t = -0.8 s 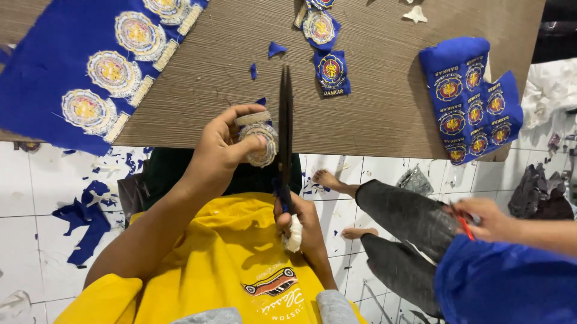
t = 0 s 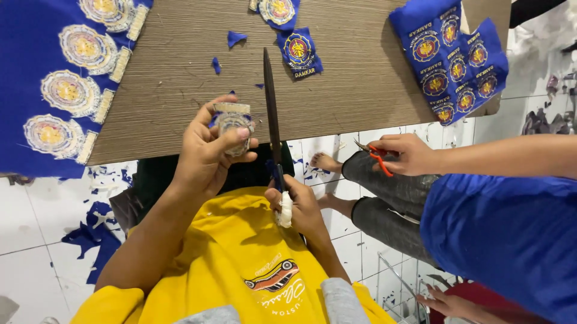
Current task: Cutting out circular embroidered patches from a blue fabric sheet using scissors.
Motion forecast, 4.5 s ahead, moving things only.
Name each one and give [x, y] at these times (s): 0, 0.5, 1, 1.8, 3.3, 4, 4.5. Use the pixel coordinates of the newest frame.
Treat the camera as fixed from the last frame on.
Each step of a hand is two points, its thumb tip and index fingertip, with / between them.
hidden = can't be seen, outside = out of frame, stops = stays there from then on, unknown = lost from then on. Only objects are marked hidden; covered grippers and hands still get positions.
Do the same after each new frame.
large black scissors: [275, 142] [277, 161] [268, 167] [268, 164] [293, 143] [323, 88] [390, 87]
round embroidered patch with white backing: [233, 131] [218, 117] [219, 126] [219, 127] [220, 121] [245, 137] [237, 143]
left hand: [245, 128]/[235, 100] [239, 125]/[228, 112] [245, 136]/[220, 105] [242, 143]/[216, 107] [228, 117]/[231, 110] [259, 136]/[261, 123] [250, 141]/[253, 114]
right hand: [265, 190]/[269, 195] [283, 229]/[277, 213] [294, 243]/[282, 219] [291, 238]/[281, 216] [302, 223]/[289, 198] [267, 140]/[281, 145] [301, 134]/[315, 139]

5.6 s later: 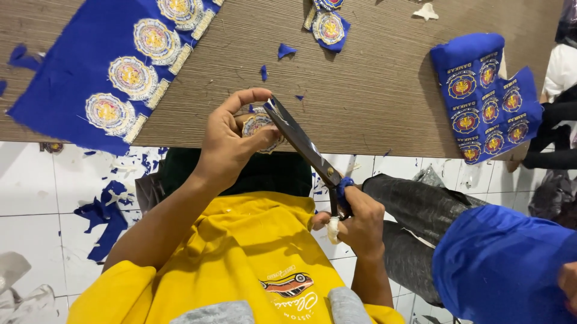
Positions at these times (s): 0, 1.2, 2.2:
large black scissors: [320, 165] [336, 161] [336, 151]
round embroidered patch with white backing: [262, 130] [274, 121] [278, 113]
left hand: [284, 131]/[271, 93] [275, 120]/[273, 102] [265, 112]/[267, 92]
right hand: [310, 218]/[340, 208] [336, 193]/[349, 204] [322, 190]/[340, 191]

